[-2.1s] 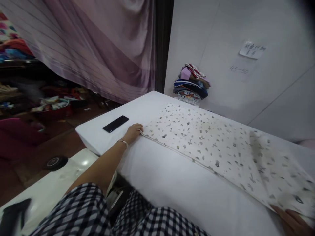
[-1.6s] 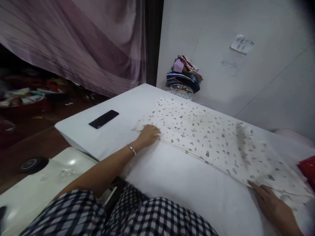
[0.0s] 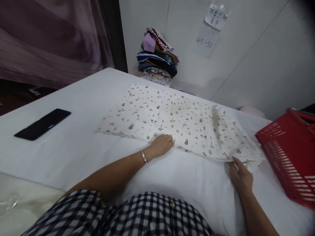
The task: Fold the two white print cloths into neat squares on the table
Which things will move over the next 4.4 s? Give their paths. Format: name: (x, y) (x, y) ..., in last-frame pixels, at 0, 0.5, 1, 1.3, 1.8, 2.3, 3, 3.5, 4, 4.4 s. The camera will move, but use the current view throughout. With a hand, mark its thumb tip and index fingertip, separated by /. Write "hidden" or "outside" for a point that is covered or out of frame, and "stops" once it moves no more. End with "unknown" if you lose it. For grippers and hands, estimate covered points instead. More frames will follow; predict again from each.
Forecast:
white print cloth: (177, 123) (173, 121) (173, 120) (173, 120) (173, 121) (172, 121) (182, 126) (182, 126) (179, 126) (176, 129)
left hand: (173, 144)/(171, 146) (171, 147)/(169, 150) (171, 147)/(169, 149) (171, 146)/(169, 150) (172, 147)/(171, 149) (172, 149)/(170, 150) (166, 153)/(165, 148) (136, 140)/(137, 141) (133, 142)/(131, 142) (120, 137)/(121, 142)

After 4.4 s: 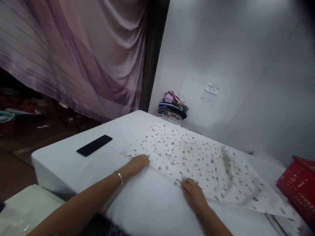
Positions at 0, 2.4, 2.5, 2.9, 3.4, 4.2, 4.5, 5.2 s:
white print cloth: (193, 161) hidden hidden hidden hidden (172, 149) (169, 147) (166, 147)
left hand: (147, 162)/(146, 167) (158, 174)/(162, 163) (159, 175)/(162, 163) (161, 177)/(163, 164) (161, 178)/(165, 164) (154, 166)/(159, 166) (147, 163)/(149, 161) (139, 148)/(139, 149)

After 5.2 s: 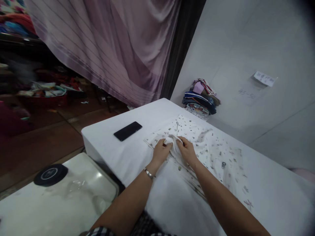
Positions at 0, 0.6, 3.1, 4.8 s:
white print cloth: (203, 149) (201, 152) (180, 144) (197, 149)
left hand: (171, 143)/(169, 143) (159, 134)/(166, 139) (153, 140)/(154, 137) (153, 134)/(151, 131)
right hand: (178, 141)/(175, 139) (168, 147)/(165, 143) unknown

